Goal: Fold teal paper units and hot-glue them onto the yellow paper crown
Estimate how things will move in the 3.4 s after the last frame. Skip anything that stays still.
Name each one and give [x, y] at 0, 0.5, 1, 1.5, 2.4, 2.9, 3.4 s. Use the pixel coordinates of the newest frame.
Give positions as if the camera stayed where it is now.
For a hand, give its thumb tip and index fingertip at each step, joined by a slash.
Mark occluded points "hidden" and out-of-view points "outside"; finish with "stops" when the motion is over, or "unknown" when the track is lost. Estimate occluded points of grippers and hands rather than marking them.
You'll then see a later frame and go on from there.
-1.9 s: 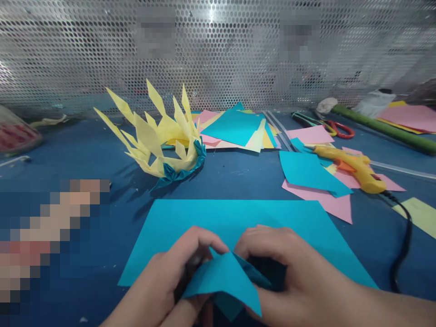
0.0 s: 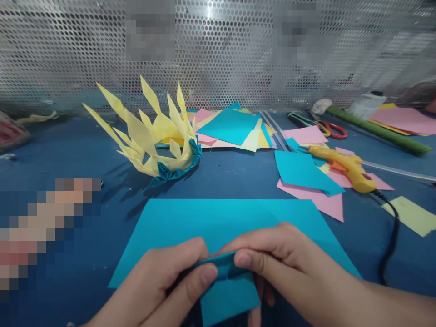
small folded teal paper: [228, 286] [221, 291] [224, 270] [224, 254] [235, 246] [237, 247] [234, 253]
left hand: [220, 267]/[203, 301] [214, 293]/[184, 322] [212, 270]/[219, 278] [207, 266]/[232, 243] [201, 277]/[229, 250] [201, 281]/[232, 258] [212, 285]/[234, 273]
right hand: [222, 253]/[209, 286] [230, 266]/[216, 286] [248, 307]/[235, 291] [223, 301]/[234, 283] [246, 231]/[245, 230] [252, 240]/[250, 256] [251, 243]/[248, 250]

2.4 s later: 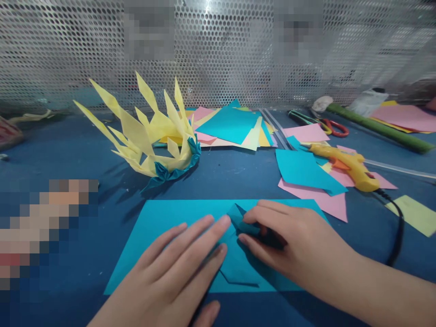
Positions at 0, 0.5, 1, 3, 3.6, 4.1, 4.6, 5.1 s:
small folded teal paper: [235, 250] [237, 250] [234, 257] [223, 256] [230, 245] [229, 245] [237, 245] [238, 248]
left hand: [200, 283]/[229, 253] [200, 287]/[233, 262] [212, 291]/[235, 277] [218, 303]/[228, 280] [226, 305]/[237, 260] [224, 308]/[238, 260] [220, 309]/[243, 290] [209, 293]/[237, 262]
right hand: [247, 233]/[246, 233] [253, 243]/[251, 260] [253, 248]/[249, 254] [253, 260]/[243, 266] [266, 235]/[256, 252] [268, 241]/[262, 260] [255, 244]/[266, 256] [276, 235]/[257, 254]

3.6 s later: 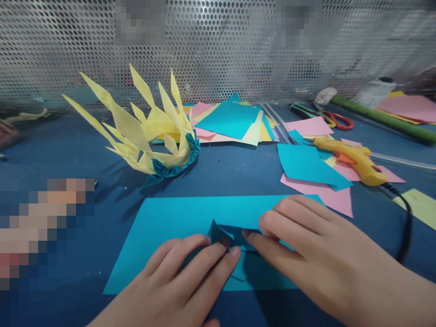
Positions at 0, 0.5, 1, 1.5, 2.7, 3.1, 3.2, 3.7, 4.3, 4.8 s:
small folded teal paper: [230, 243] [230, 243] [238, 243] [239, 246] [233, 248] [231, 250] [229, 251] [230, 254] [233, 253] [222, 262]
left hand: [227, 306]/[239, 258] [225, 308]/[239, 258] [221, 309]/[244, 290] [210, 292]/[239, 261] [207, 296]/[228, 269] unknown
right hand: [269, 233]/[258, 250] [270, 239]/[265, 258] [257, 242]/[268, 253] [279, 233]/[259, 252] [250, 254]/[233, 247] [251, 264]/[228, 242] [253, 257]/[232, 244] [260, 242]/[246, 249] [247, 250]/[252, 250] [246, 273]/[248, 283]

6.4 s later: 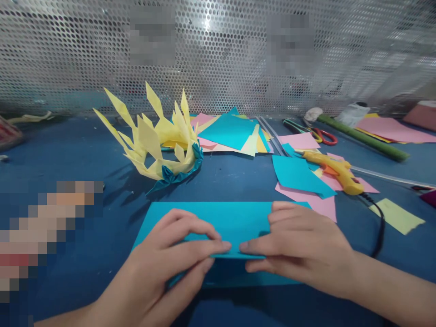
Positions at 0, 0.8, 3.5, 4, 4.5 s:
small folded teal paper: [233, 249] [242, 257] [224, 261] [223, 257] [229, 256]
left hand: [201, 254]/[230, 256] [205, 295]/[241, 277] [210, 281]/[211, 280] [206, 272]/[212, 280] [209, 271]/[227, 257]
right hand: [252, 266]/[244, 257] [245, 284]/[252, 249] [237, 281]/[240, 277] [243, 282]/[240, 278] [238, 270]/[240, 277]

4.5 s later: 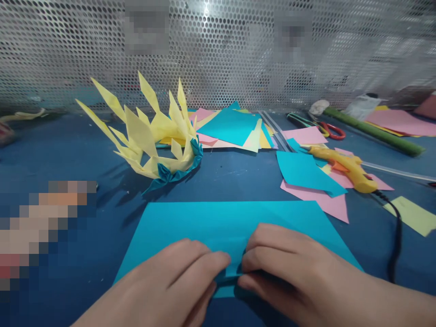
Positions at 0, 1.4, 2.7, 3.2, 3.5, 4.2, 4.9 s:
small folded teal paper: [232, 263] [235, 258] [233, 256] [231, 264] [224, 258] [223, 233] [226, 241]
right hand: [242, 279]/[245, 286] [237, 265]/[254, 271] [263, 281]/[243, 261] [246, 297]/[238, 264] [244, 313]/[232, 267] [234, 240]/[234, 244] [241, 237]/[245, 252]

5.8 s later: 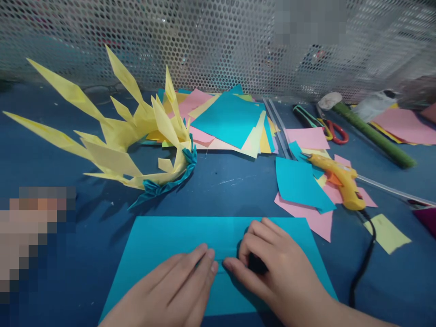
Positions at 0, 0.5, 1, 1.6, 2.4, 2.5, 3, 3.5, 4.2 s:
small folded teal paper: [221, 262] [222, 259] [223, 258] [234, 241] [225, 260] [224, 262] [225, 252] [234, 237] [237, 248]
right hand: [229, 255]/[245, 267] [244, 254]/[251, 265] [247, 270]/[229, 269] [252, 241]/[245, 251] [226, 274]/[236, 245] [230, 282]/[244, 253] [240, 239]/[239, 229] [257, 244]/[245, 267] [258, 269]/[237, 278]

